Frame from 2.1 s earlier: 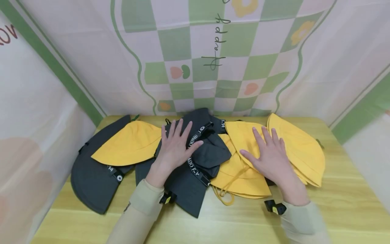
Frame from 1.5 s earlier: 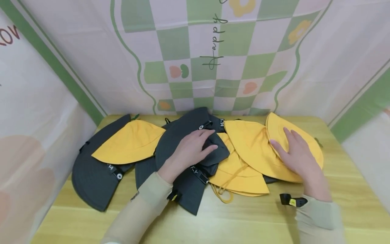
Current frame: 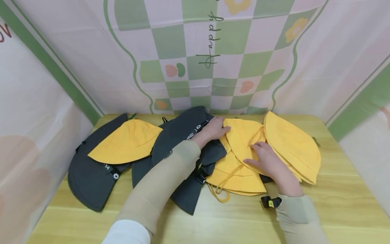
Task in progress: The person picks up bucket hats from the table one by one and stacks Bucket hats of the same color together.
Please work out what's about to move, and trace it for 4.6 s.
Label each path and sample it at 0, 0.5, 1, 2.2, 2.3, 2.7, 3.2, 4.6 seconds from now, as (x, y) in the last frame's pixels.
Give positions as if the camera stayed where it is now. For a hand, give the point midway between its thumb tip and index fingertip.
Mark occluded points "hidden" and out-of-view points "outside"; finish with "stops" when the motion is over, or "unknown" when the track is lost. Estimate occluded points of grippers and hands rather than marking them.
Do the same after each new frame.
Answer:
yellow bucket hat: (250, 139) (250, 137) (251, 135) (237, 136) (236, 136) (229, 138) (222, 138) (203, 145)
left hand: (235, 122) (235, 115) (243, 123) (222, 121) (220, 122) (209, 125) (208, 134) (187, 136)
right hand: (255, 152) (254, 155) (256, 152) (271, 125) (272, 127) (267, 129) (259, 128) (246, 138)

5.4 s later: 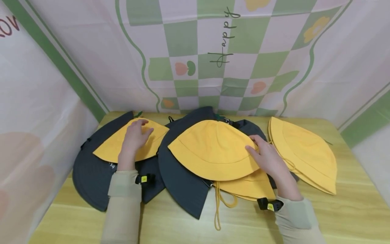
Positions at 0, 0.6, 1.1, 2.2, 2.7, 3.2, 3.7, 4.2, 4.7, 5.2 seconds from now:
yellow bucket hat: (215, 150) (214, 150) (214, 150) (214, 150) (214, 149) (220, 155) (236, 169) hidden hidden hidden
yellow bucket hat: (130, 141) (130, 141) (135, 140) (130, 120) (142, 111) (174, 124) (203, 142) (211, 147) (213, 149) (214, 150)
left hand: (159, 125) (139, 132) (134, 131) (122, 108) (126, 102) (159, 109) (192, 122) (203, 123) (203, 126) (198, 134)

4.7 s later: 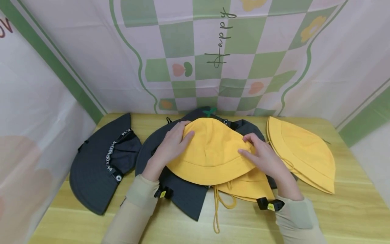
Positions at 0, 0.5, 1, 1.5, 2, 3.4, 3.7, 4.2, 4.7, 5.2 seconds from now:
yellow bucket hat: (210, 151) (211, 152) (211, 151) (208, 149) (201, 148) (196, 148) (196, 148) (198, 148) stops
yellow bucket hat: (249, 186) (249, 186) (249, 186) (249, 186) (249, 186) (245, 174) (246, 173) (252, 163) (262, 153) (280, 142)
left hand: (201, 127) (196, 135) (194, 138) (193, 132) (186, 129) (180, 130) (180, 129) (182, 129) (183, 129) (186, 128)
right hand: (249, 145) (254, 144) (254, 142) (249, 141) (246, 144) (254, 147) (252, 144) (261, 138) (284, 131) (318, 126)

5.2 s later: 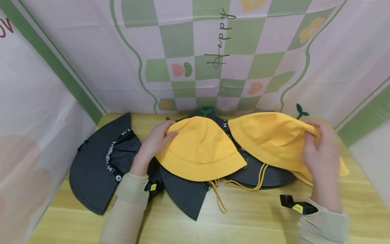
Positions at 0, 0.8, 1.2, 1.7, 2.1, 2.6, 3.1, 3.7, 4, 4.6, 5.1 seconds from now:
yellow bucket hat: (200, 148) (194, 151) (181, 156) (174, 164) hidden hidden hidden hidden hidden hidden hidden
yellow bucket hat: (279, 142) (259, 144) (236, 151) (220, 155) (213, 157) (212, 156) stops
left hand: (186, 128) (192, 125) (193, 128) (200, 135) (200, 141) (198, 139) (194, 135) (194, 133) stops
right hand: (317, 126) (299, 127) (269, 131) (250, 133) (243, 134) (242, 138) (246, 143) (246, 144) (246, 144) (247, 144) (260, 145)

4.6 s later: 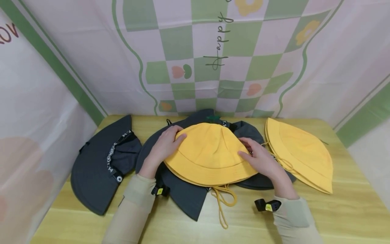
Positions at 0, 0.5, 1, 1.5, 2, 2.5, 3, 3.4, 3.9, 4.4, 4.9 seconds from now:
yellow bucket hat: (210, 154) (211, 154) (211, 154) (211, 154) (212, 154) (214, 152) (213, 153) (214, 153) (214, 153) (209, 154) (190, 156)
yellow bucket hat: (300, 152) (300, 152) (300, 152) (300, 152) (297, 151) (296, 151) (298, 145) (305, 137) (292, 137) (276, 142) (244, 150)
right hand: (246, 144) (259, 145) (281, 139) (307, 135) (319, 144) (328, 145) (336, 127) (349, 120) (335, 122) (314, 124) (275, 128)

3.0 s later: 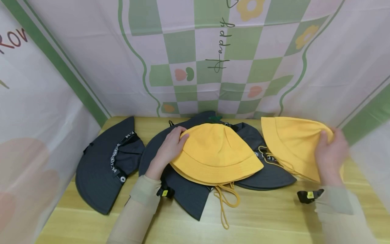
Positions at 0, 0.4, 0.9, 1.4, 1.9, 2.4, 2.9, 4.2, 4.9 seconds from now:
yellow bucket hat: (215, 154) (215, 154) (215, 154) (211, 155) (192, 156) (187, 151) hidden hidden hidden
yellow bucket hat: (299, 146) (305, 138) (291, 138) (277, 142) (245, 150) (227, 156) (219, 154) (210, 151) (210, 152)
left hand: (196, 133) (197, 133) (198, 133) (198, 133) (197, 131) (199, 129) (207, 145) (200, 140) (195, 137)
right hand: (336, 129) (348, 122) (334, 123) (314, 126) (275, 129) (251, 132) (237, 131) (241, 138) (241, 146)

